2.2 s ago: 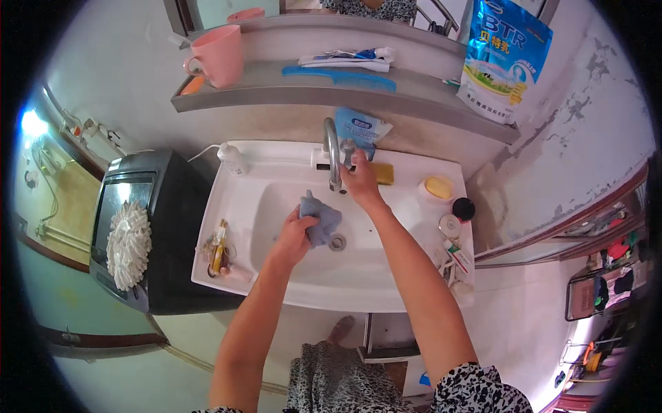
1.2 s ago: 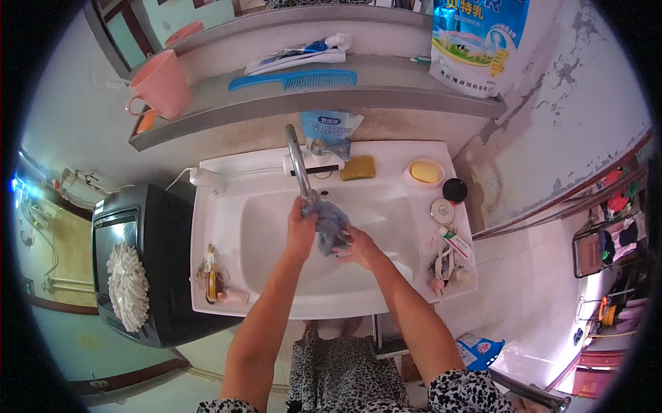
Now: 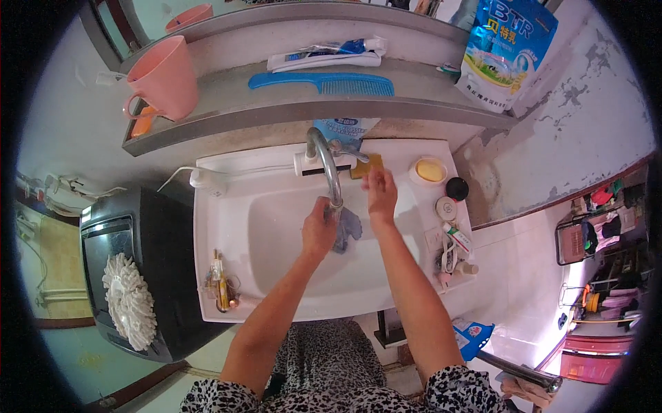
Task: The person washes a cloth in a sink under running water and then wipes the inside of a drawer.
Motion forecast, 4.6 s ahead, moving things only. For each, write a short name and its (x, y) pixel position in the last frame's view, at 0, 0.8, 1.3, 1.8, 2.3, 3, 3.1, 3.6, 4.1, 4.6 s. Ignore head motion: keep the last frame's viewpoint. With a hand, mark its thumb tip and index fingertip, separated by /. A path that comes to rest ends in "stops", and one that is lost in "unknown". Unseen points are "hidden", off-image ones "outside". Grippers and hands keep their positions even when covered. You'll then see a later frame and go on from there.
blue cloth: (345, 227) (334, 238) (349, 243) (335, 253) (333, 260) (342, 232) (339, 237) (338, 233) (336, 242) (322, 235)
left hand: (332, 216)/(327, 210) (322, 233)/(317, 227) (356, 255)/(346, 242) (329, 226)/(324, 225) (332, 237)/(324, 237) (324, 238)/(320, 224) (336, 245)/(332, 229) (339, 235)/(331, 222) (336, 234)/(332, 224) (325, 234)/(321, 235)
right hand: (366, 175)/(364, 173) (341, 228)/(333, 226) (348, 226)/(336, 232) (339, 223)/(329, 231) (336, 227)/(326, 237) (355, 232)/(363, 217) (355, 236)/(361, 229) (339, 224)/(329, 230) (344, 226)/(331, 226) (329, 226)/(324, 231)

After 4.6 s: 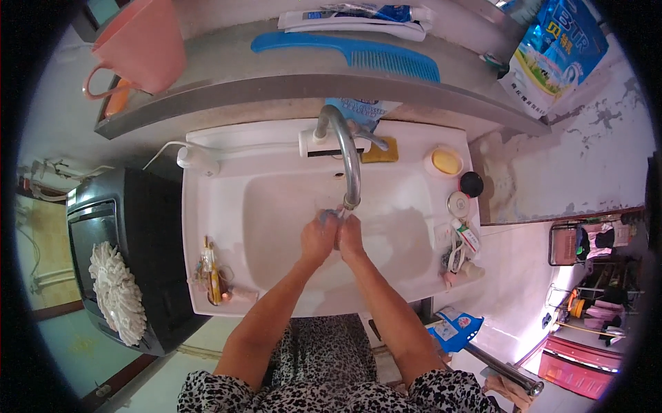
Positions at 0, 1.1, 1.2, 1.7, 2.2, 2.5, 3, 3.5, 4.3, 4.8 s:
blue cloth: (331, 220) (360, 237) (358, 233) (325, 220) (346, 226) (341, 232) (337, 234) (334, 239) (337, 234) (344, 233)
left hand: (334, 220)/(330, 219) (378, 257)/(376, 242) (353, 236)/(348, 223) (329, 218)/(323, 199) (350, 225)/(339, 221) (340, 223)/(336, 220) (338, 235)/(340, 221) (302, 223)/(306, 220) (273, 288)/(277, 278) (288, 304)/(287, 276)
right hand: (339, 210)/(332, 215) (372, 218)/(355, 220) (356, 216)/(339, 217) (342, 220)/(330, 216) (359, 207)/(346, 216) (352, 210)/(345, 217) (343, 242)/(344, 220) (361, 240)/(358, 226) (342, 224)/(342, 215) (357, 218)/(356, 213)

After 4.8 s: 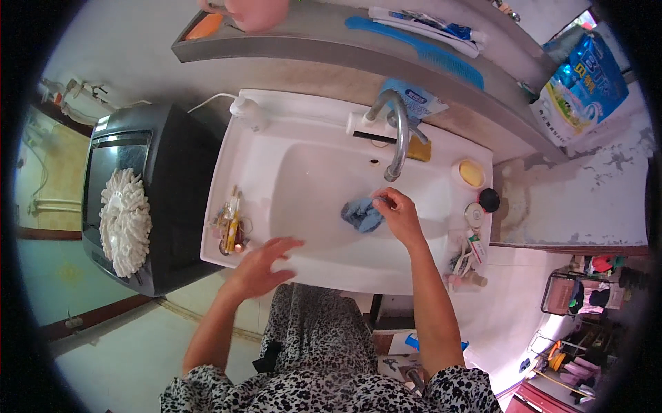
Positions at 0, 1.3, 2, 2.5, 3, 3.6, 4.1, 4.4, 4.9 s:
blue cloth: (362, 215) (359, 213) (356, 206) (354, 202) (358, 191) (378, 200) (368, 208) (338, 208) (348, 214)
left hand: (295, 270)/(301, 242) (356, 192)/(356, 178) (354, 200)/(356, 192) (343, 206)/(343, 190) (325, 178)/(318, 170) (369, 210)/(366, 197) (375, 216)/(372, 204) (348, 189)/(346, 181) (350, 205)/(349, 201)
right hand: (378, 203)/(377, 198) (360, 203)/(350, 196) (348, 210)/(352, 199) (362, 213)/(364, 199) (392, 198)/(396, 196) (394, 211)/(397, 197) (373, 200)/(357, 202) (361, 193)/(350, 191) (378, 225)/(390, 212)

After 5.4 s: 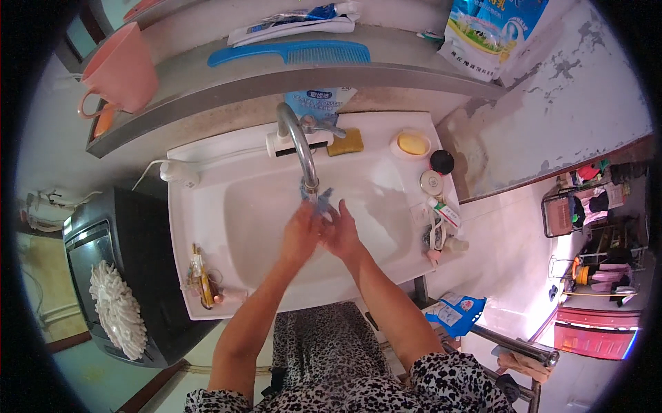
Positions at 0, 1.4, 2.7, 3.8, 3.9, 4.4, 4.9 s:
blue cloth: (319, 203) (315, 219) (316, 214) (300, 223) (295, 219) (320, 206) (306, 220)
left hand: (319, 221)/(317, 208) (321, 205)/(311, 203) (307, 214)/(305, 213) (293, 220)/(292, 210) (293, 231)/(284, 214) (311, 209)/(306, 187) (292, 205)/(297, 197)
right hand: (337, 202)/(318, 204) (305, 232)/(306, 218) (309, 231)/(315, 208) (305, 208)/(302, 202) (303, 208)/(298, 200) (328, 200)/(315, 201) (310, 225)/(303, 225)

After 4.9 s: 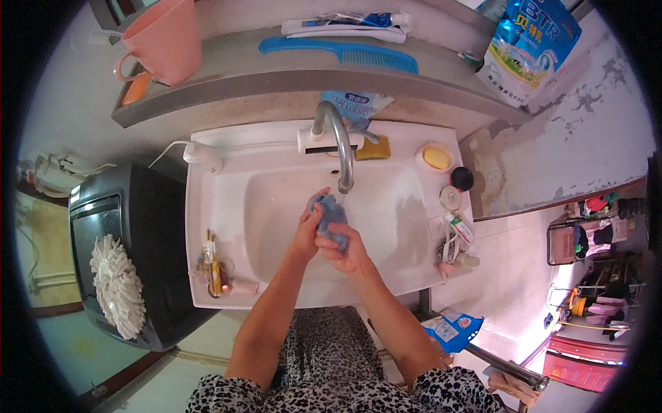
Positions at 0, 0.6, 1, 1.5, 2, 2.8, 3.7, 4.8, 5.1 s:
blue cloth: (331, 220) (346, 214) (335, 221) (349, 213) (337, 220) (334, 221) (317, 209) (333, 234) (324, 232)
left hand: (319, 204)/(324, 196) (350, 197)/(337, 200) (340, 198)/(346, 186) (350, 186)/(348, 186) (336, 197)/(348, 187) (349, 195)/(344, 201) (325, 205)/(319, 198) (343, 208)/(347, 210) (325, 203)/(330, 206)
right hand: (334, 226)/(327, 225) (338, 215)/(344, 205) (331, 224)/(325, 226) (327, 222)/(335, 217) (334, 230)/(324, 233) (323, 229)/(327, 231) (347, 200)/(353, 175) (324, 258)/(325, 254) (323, 251)/(334, 237)

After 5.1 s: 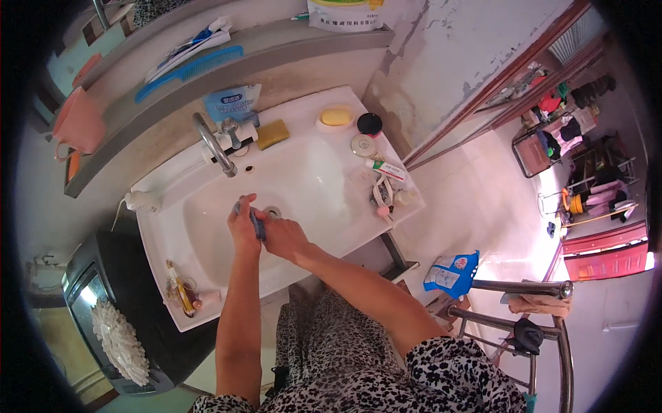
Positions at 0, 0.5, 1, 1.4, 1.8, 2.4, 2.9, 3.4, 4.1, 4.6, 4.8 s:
blue cloth: (258, 224) (332, 245) (405, 265) (364, 259) (377, 262) (386, 264) (398, 263) (354, 249) (369, 259) (363, 257) (370, 255)
left hand: (246, 198)/(254, 199) (314, 243)/(320, 236) (354, 290)/(359, 283) (366, 306)/(367, 295) (361, 308)/(364, 295) (364, 304)/(361, 303) (364, 296)/(359, 290) (367, 253)/(359, 250) (393, 270)/(388, 272) (376, 274)/(372, 274) (388, 268)/(387, 271)
right hand: (264, 241)/(270, 226) (356, 231)/(352, 232) (415, 254)/(409, 252) (362, 270)/(362, 261) (378, 274)/(379, 271) (390, 279)/(394, 276) (405, 268)/(402, 261) (413, 267)/(420, 260) (409, 270)/(417, 261) stops

